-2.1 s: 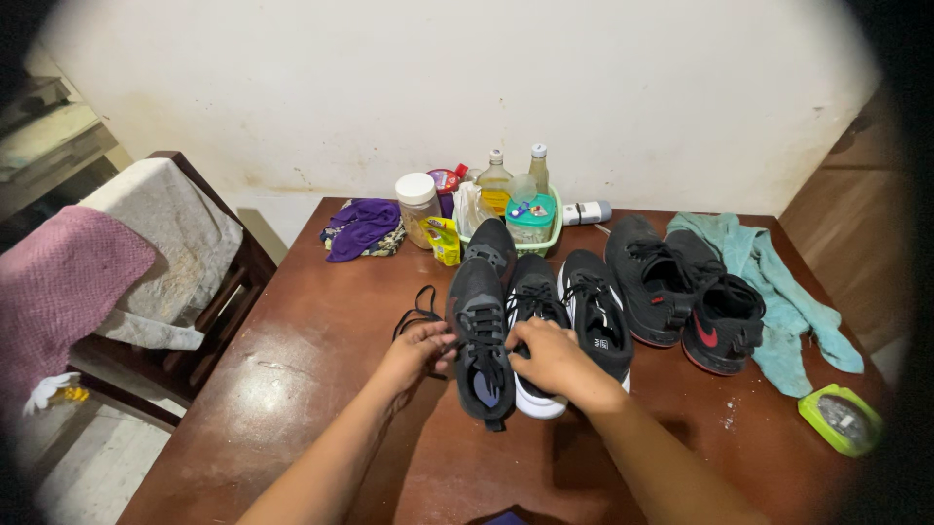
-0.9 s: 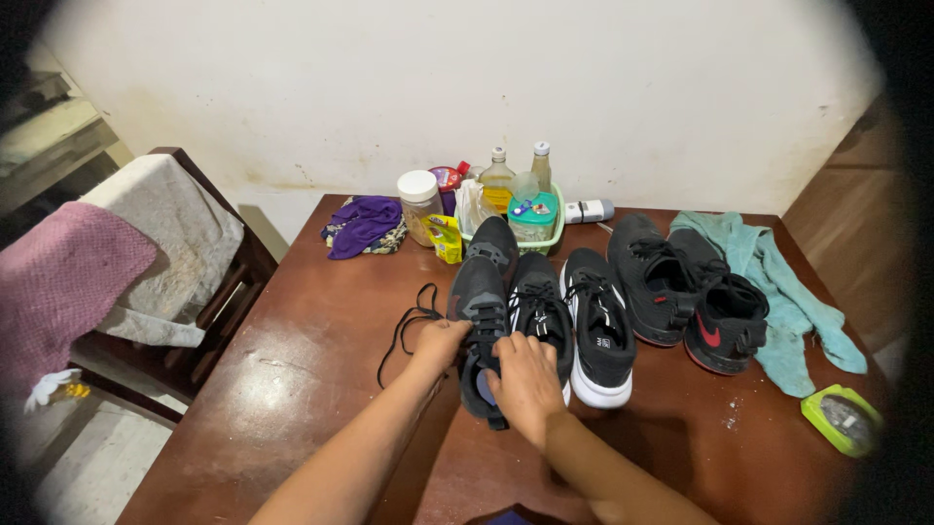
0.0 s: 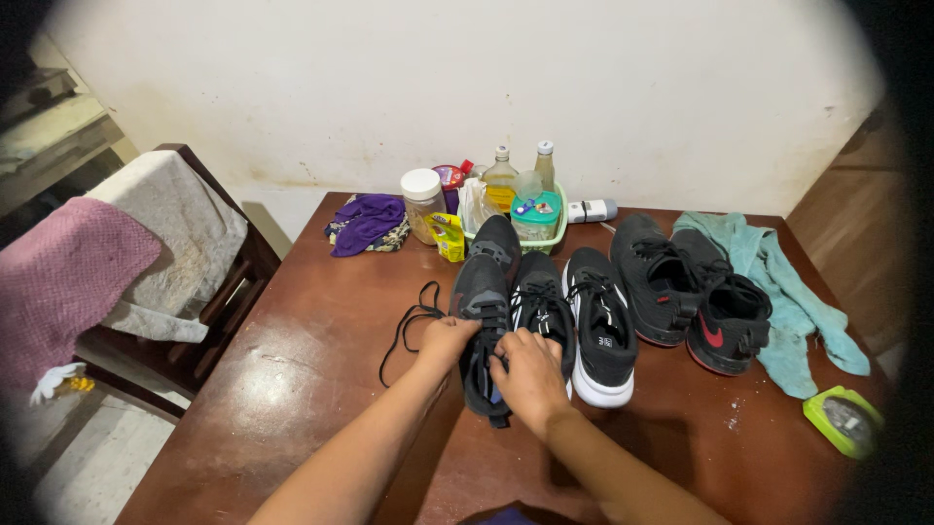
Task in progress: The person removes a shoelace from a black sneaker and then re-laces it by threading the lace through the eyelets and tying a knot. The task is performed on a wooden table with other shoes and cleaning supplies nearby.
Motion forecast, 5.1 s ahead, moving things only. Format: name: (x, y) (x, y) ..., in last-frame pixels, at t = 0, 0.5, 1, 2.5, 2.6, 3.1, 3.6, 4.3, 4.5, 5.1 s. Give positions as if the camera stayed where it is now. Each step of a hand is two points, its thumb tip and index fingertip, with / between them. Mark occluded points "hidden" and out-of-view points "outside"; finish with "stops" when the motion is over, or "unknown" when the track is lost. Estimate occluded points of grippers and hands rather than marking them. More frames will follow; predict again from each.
left hand: (478, 323)/(472, 332) (467, 317)/(466, 328) (476, 317)/(466, 330) (457, 352)/(448, 326) (462, 367)/(453, 333) (471, 376)/(459, 338) (474, 356)/(449, 315) (477, 363)/(450, 313) (482, 360)/(450, 310) (480, 356)/(448, 313)
right hand: (493, 361)/(500, 355) (499, 366)/(505, 355) (499, 365)/(503, 357) (507, 378)/(507, 344) (502, 381)/(506, 345) (495, 373)/(505, 329) (494, 367)/(501, 345) (481, 369)/(497, 362) (484, 367)/(496, 363) (498, 392)/(505, 389)

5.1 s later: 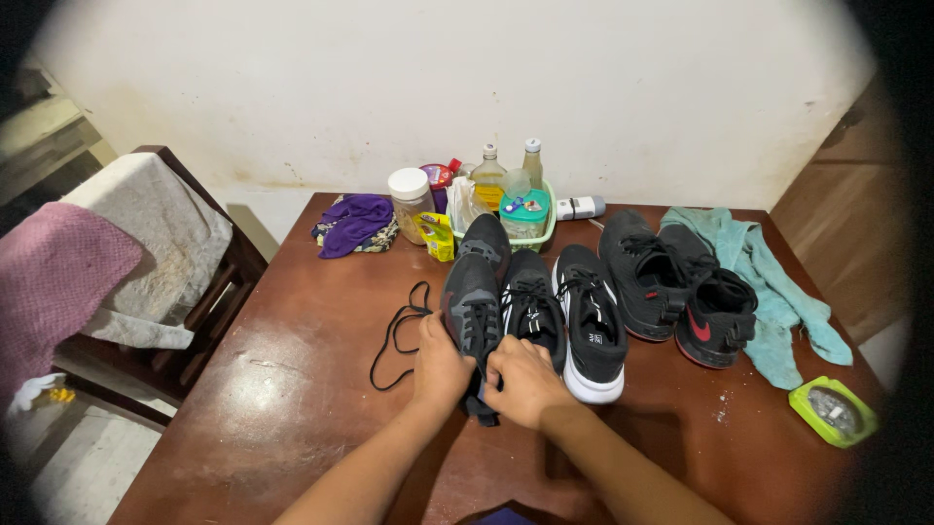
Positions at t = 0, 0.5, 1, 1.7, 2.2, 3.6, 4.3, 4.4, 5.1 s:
left hand: (472, 353)/(439, 311) (471, 348)/(439, 312) (477, 351)/(444, 317) (469, 363)/(445, 316) (472, 362)/(462, 333) (483, 337)/(472, 324) (483, 328)/(493, 318) (485, 335)/(499, 321) (484, 333)/(483, 327)
right hand: (490, 389)/(498, 385) (511, 414)/(516, 407) (489, 385)/(491, 373) (494, 377)/(498, 356) (490, 366)/(494, 358) (488, 370)/(492, 366) stops

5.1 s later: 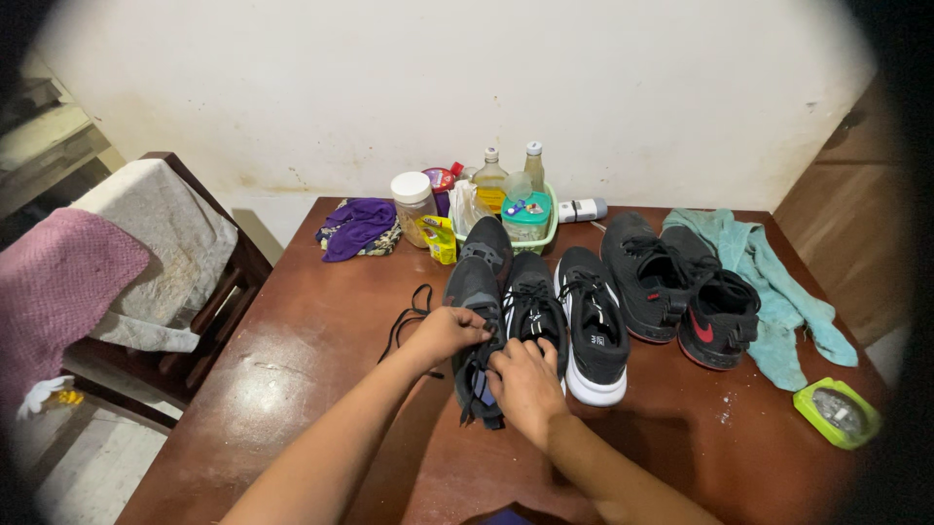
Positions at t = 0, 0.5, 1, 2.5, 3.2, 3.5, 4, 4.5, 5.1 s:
black and grey sneaker with laces: (476, 338) (478, 336) (477, 336) (476, 338) (677, 371) (721, 401) (679, 430) (670, 417) (671, 405)
left hand: (486, 337)/(484, 331) (472, 315)/(467, 322) (468, 314)/(469, 318) (453, 348)/(445, 307) (668, 371)/(661, 319) (711, 409)/(710, 360) (677, 420)/(668, 383) (664, 426)/(667, 380) (674, 433)/(663, 385)
right hand: (492, 374)/(493, 370) (496, 386)/(495, 377) (496, 383)/(501, 375) (480, 420)/(491, 394) (674, 475)/(678, 431) (709, 512)/(717, 480) (704, 521)/(710, 499) (683, 497)/(685, 494) (681, 479)/(688, 444)

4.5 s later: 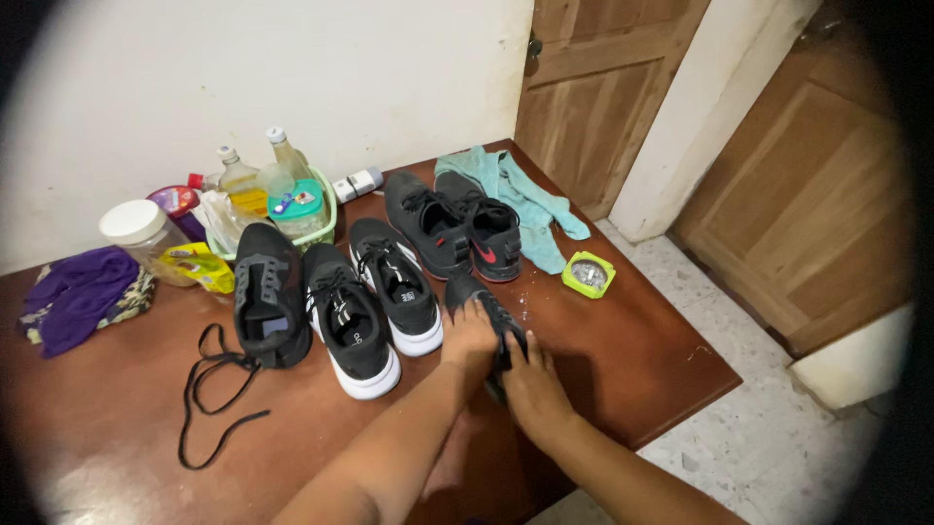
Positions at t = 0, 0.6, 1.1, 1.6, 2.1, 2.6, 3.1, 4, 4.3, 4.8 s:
black and grey sneaker without laces: (270, 295) (270, 295) (270, 295) (270, 295) (270, 295) (269, 286) (282, 276) (299, 313) (358, 300) (370, 302)
loose black shoelace: (216, 386) (216, 386) (216, 386) (216, 386) (216, 386) (216, 386) (216, 386) (227, 350) (257, 342) (271, 370)
left hand: (483, 335)/(473, 298) (491, 337)/(471, 304) (494, 361)/(474, 322) (441, 400)/(431, 348) (327, 423)/(315, 372) (242, 441)/(221, 392) (249, 407)/(244, 369) (261, 389)/(262, 371) (325, 324)/(319, 329) (350, 327)/(344, 338)
right hand: (510, 382)/(512, 379) (503, 370)/(498, 341) (501, 371)/(505, 351) (503, 381)/(505, 363) (377, 388)/(361, 342) (291, 356)/(274, 327) (295, 334)/(282, 313) (343, 391)/(333, 385) (405, 377)/(393, 367) (419, 378)/(407, 367)

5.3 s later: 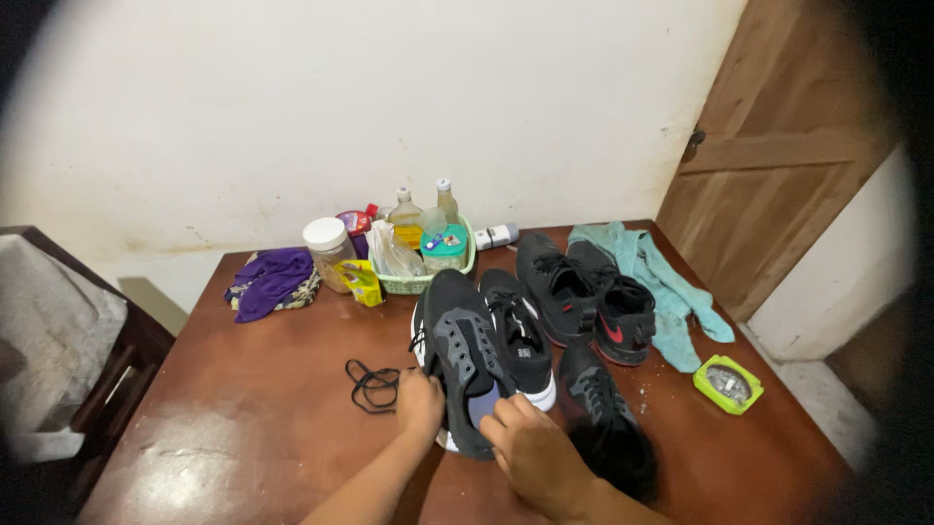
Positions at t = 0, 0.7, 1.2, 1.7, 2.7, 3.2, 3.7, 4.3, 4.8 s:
black and grey sneaker without laces: (467, 359) (442, 338) (400, 296) (400, 305) (410, 304) (410, 302) (405, 303) (393, 294) (393, 294)
loose black shoelace: (374, 386) (381, 392) (365, 390) (362, 404) (359, 381) (359, 381) (360, 386) (379, 406) (380, 393)
black sneaker with white sole: (428, 354) (428, 354) (428, 354) (428, 354) (478, 339) (476, 333) (471, 342) stops
left hand: (431, 378)/(428, 376) (454, 366)/(460, 355) (337, 371)/(323, 354) (341, 377)/(327, 348) (403, 361)/(403, 354) (400, 358)/(399, 351) (414, 369)/(399, 337) (382, 304)/(402, 293) (389, 319)/(402, 330)
right hand: (500, 453)/(492, 438) (463, 421)/(457, 400) (413, 350)/(403, 338) (413, 360)/(406, 346) (455, 350)/(448, 309) (447, 349)/(444, 315) (445, 356)/(446, 320) (390, 319)/(385, 325) (397, 315)/(396, 325)

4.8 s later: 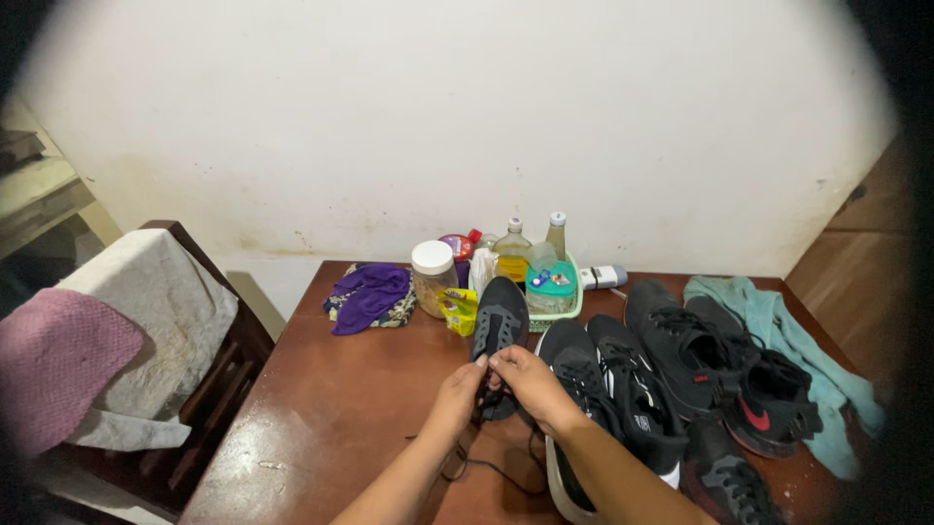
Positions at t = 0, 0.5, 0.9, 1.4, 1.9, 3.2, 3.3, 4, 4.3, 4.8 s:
loose black shoelace: (467, 445) (459, 437) (456, 402) (487, 422) (495, 431) (494, 440) (495, 440) (502, 461) (504, 458) (503, 453)
left hand: (482, 361)/(493, 375) (460, 333)/(472, 332) (425, 304)/(439, 301) (501, 364)/(502, 333) (461, 319)/(473, 314) (498, 352)/(500, 348) (499, 357)/(499, 351) (512, 405)/(510, 398) (518, 401)/(514, 395) (520, 402)/(516, 395)
right hand: (492, 359)/(490, 369) (503, 377)/(504, 384) (524, 394)/(533, 395) (508, 347)/(492, 361) (499, 390)/(498, 398) (507, 334)/(507, 328) (506, 342)/(502, 344) (519, 377)/(520, 370) (524, 369)/(529, 365) (525, 373)/(530, 370)

